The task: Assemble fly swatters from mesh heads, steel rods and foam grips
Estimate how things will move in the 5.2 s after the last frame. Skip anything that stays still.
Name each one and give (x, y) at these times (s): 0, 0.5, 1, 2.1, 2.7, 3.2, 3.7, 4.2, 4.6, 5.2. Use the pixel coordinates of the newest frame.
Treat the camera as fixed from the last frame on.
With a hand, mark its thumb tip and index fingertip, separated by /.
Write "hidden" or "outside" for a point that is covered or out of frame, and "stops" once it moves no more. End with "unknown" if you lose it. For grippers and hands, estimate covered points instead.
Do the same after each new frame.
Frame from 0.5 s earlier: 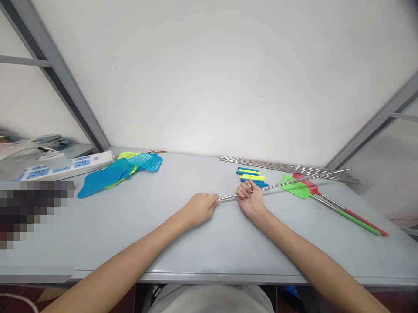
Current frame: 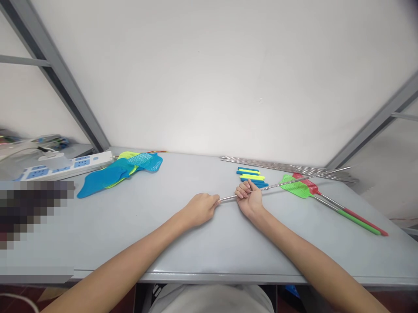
left hand: (221, 202)/(215, 208) (221, 202)/(216, 209) (223, 204)/(217, 210) (223, 192)/(214, 202) (223, 199)/(215, 209) (223, 205)/(215, 214) stops
right hand: (247, 180)/(251, 189) (247, 180)/(249, 189) (246, 180)/(249, 188) (260, 173)/(266, 176) (258, 174)/(263, 179) (259, 174)/(262, 182) (256, 176)/(259, 185) stops

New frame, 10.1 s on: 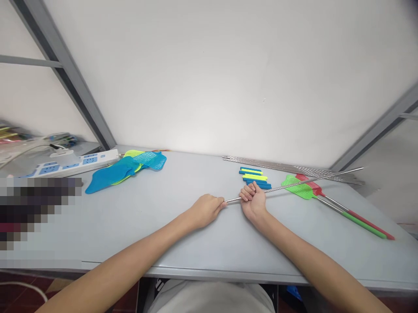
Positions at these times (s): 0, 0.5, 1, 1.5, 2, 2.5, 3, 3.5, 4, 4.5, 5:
left hand: (227, 204)/(218, 211) (228, 202)/(222, 211) (229, 198)/(225, 207) (231, 202)/(227, 210) (232, 206)/(227, 215) (231, 202)/(227, 212) (232, 200)/(228, 210) (232, 200)/(227, 210) (233, 200)/(227, 208) (230, 196)/(225, 205) (228, 195)/(223, 203)
right hand: (254, 182)/(254, 191) (253, 181)/(257, 189) (256, 177)/(259, 185) (261, 179)/(266, 185) (262, 179)/(265, 188) (263, 177)/(266, 186) (260, 179)/(264, 186) (260, 181)/(264, 186) (265, 179)/(270, 184) (264, 179)/(270, 183) (272, 178)/(279, 182)

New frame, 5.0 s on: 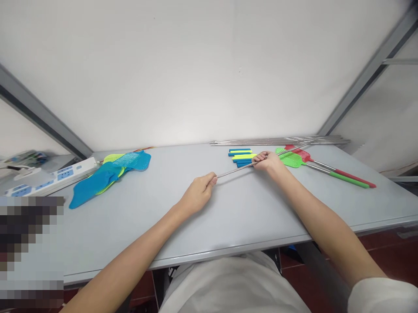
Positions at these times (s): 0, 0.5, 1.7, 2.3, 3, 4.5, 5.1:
left hand: (216, 180)/(213, 190) (217, 182)/(214, 191) (215, 183)/(210, 193) (212, 182)/(206, 192) stops

